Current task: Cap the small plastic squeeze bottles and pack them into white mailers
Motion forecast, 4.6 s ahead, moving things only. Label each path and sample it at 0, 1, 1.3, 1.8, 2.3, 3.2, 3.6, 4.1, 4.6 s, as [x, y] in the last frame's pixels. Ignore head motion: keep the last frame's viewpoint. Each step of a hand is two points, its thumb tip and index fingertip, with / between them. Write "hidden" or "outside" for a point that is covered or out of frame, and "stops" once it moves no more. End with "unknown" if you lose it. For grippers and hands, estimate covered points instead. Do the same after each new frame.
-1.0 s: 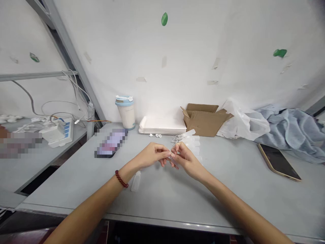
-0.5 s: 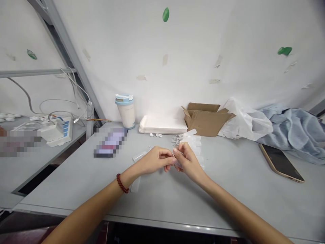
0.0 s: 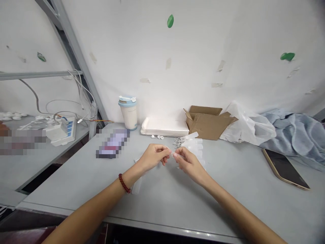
small translucent squeeze bottle: [174, 154] [174, 154] [176, 154] [176, 156] [175, 153] [177, 154] [177, 158] [178, 161] [179, 160]
left hand: [172, 151]/[170, 159] [173, 148]/[167, 163] [174, 155]/[170, 162] [174, 152]/[167, 163] [175, 152]/[168, 165] [176, 153]/[169, 167] [176, 159]/[170, 167] [178, 160]/[169, 171] [179, 159]/[172, 173]
right hand: [173, 153]/[175, 158] [175, 152]/[175, 159] [176, 151]/[178, 159] [176, 151]/[177, 156] [177, 150]/[178, 155] [178, 149]/[182, 159] [178, 147]/[185, 158] [179, 150]/[184, 162] [180, 148]/[183, 161]

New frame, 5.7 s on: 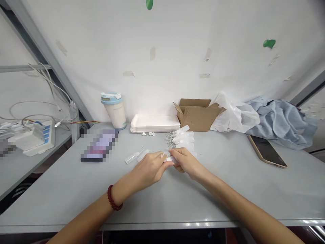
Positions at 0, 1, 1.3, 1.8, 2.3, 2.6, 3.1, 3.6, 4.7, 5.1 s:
small translucent squeeze bottle: [170, 159] [184, 124] [180, 127] stops
small translucent squeeze bottle: [143, 155] [143, 155] [143, 155] [143, 155] [141, 158] [143, 157] [153, 153] [158, 150] [165, 145] [163, 144]
small white bottle cap: [144, 134] [143, 139] [142, 140] [140, 140] [140, 138] [140, 138] [151, 143] [153, 142] [157, 141] [156, 141]
left hand: [172, 162]/[164, 170] [145, 137]/[148, 138] [143, 139]/[146, 140] [141, 142]/[142, 140] [141, 140]/[141, 138] [142, 139]/[141, 138] [153, 144]/[152, 142] [156, 144]/[156, 142] stops
right hand: [169, 150]/[179, 159] [182, 124]/[182, 122] [182, 125]/[180, 124] [146, 153]/[145, 152] [135, 162]/[148, 154] [139, 161]/[147, 152] [149, 162]/[150, 149] [155, 158]/[152, 144] [161, 148]/[159, 140] [163, 148]/[160, 142]

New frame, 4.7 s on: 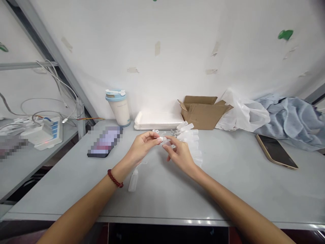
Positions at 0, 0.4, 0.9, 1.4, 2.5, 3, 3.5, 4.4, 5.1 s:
small white bottle cap: [161, 139] [160, 139] [157, 141] [157, 144] [160, 144] [161, 144] [161, 141] [162, 143] [162, 147]
left hand: [161, 141]/[160, 139] [161, 141]/[159, 138] [160, 140]/[158, 141] [158, 143]/[159, 146] [161, 141]/[158, 150] [162, 143]/[162, 148] [162, 142]/[161, 151] [163, 140]/[159, 152] [165, 146]/[160, 158]
right hand: [164, 146]/[163, 138] [166, 147]/[163, 140] [167, 147]/[160, 143] [164, 149]/[160, 144] [164, 148]/[161, 144] [163, 146]/[161, 152] [165, 146]/[164, 140] [165, 145]/[164, 142] [168, 141]/[167, 143]

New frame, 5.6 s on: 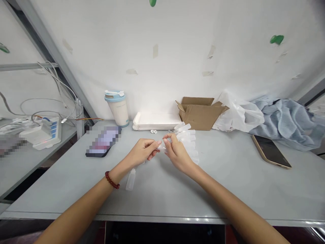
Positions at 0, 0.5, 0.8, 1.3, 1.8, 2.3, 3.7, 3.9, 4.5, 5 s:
small translucent squeeze bottle: [165, 144] [163, 144] [163, 145] [164, 147] [166, 151] [167, 150] [184, 129] stops
left hand: [161, 142]/[154, 155] [160, 139]/[156, 151] [161, 141]/[159, 154] [162, 143]/[158, 153] [164, 147]/[161, 157] [164, 148]/[164, 154] [152, 132]/[155, 130] [154, 131]/[154, 132] [155, 132]/[154, 132] [157, 133]/[156, 134]
right hand: [165, 140]/[164, 142] [162, 142]/[163, 141] [164, 140]/[164, 141] [165, 138]/[166, 141] [167, 140]/[165, 141] [168, 139]/[165, 140] [185, 129]/[181, 126] [185, 128]/[181, 128] stops

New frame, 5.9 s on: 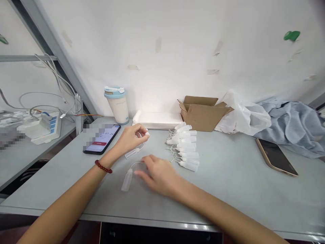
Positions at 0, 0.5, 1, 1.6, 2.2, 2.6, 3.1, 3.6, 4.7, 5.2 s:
small translucent squeeze bottle: [127, 180] [128, 180] [169, 150] [169, 149] [167, 153] [168, 155] [171, 155] [169, 155] [165, 149] [170, 154]
small white bottle cap: [147, 134] [148, 134] [155, 137] [164, 144] [163, 150] [165, 153] [167, 152] [166, 154] [161, 147] [166, 153]
left hand: [149, 135]/[147, 135] [150, 136]/[148, 136] [157, 137]/[156, 140] [166, 146]/[166, 146] [165, 147]/[160, 158] [167, 155]/[165, 157] [168, 152]/[166, 157] [169, 155]/[162, 165] [164, 143]/[160, 157] [168, 151]/[162, 165]
right hand: [136, 172]/[142, 165] [118, 196]/[131, 175] [165, 155]/[163, 141] [165, 149]/[162, 150] [165, 154]/[161, 153] [165, 160]/[163, 151] [167, 159]/[163, 151] [165, 159]/[163, 151] [165, 154]/[163, 145] [171, 143]/[170, 148]

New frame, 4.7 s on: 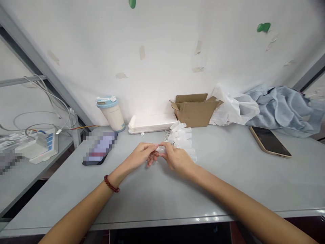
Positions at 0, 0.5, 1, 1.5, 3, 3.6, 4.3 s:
small translucent squeeze bottle: [162, 150] [167, 153] [167, 155] [167, 152] [172, 154] stops
small white bottle cap: [158, 148] [163, 153] [163, 152] [165, 151] [166, 154] stops
left hand: [160, 144]/[158, 158] [164, 151]/[161, 165] [165, 150]/[163, 166] [165, 150]/[159, 167] [147, 139]/[148, 140] [137, 137]/[142, 136] [137, 137]/[140, 137]
right hand: [162, 154]/[160, 146] [167, 143]/[166, 147] [169, 144]/[167, 148] [169, 145]/[166, 148] [169, 154]/[171, 152] [163, 158]/[165, 158] [131, 157]/[137, 155]

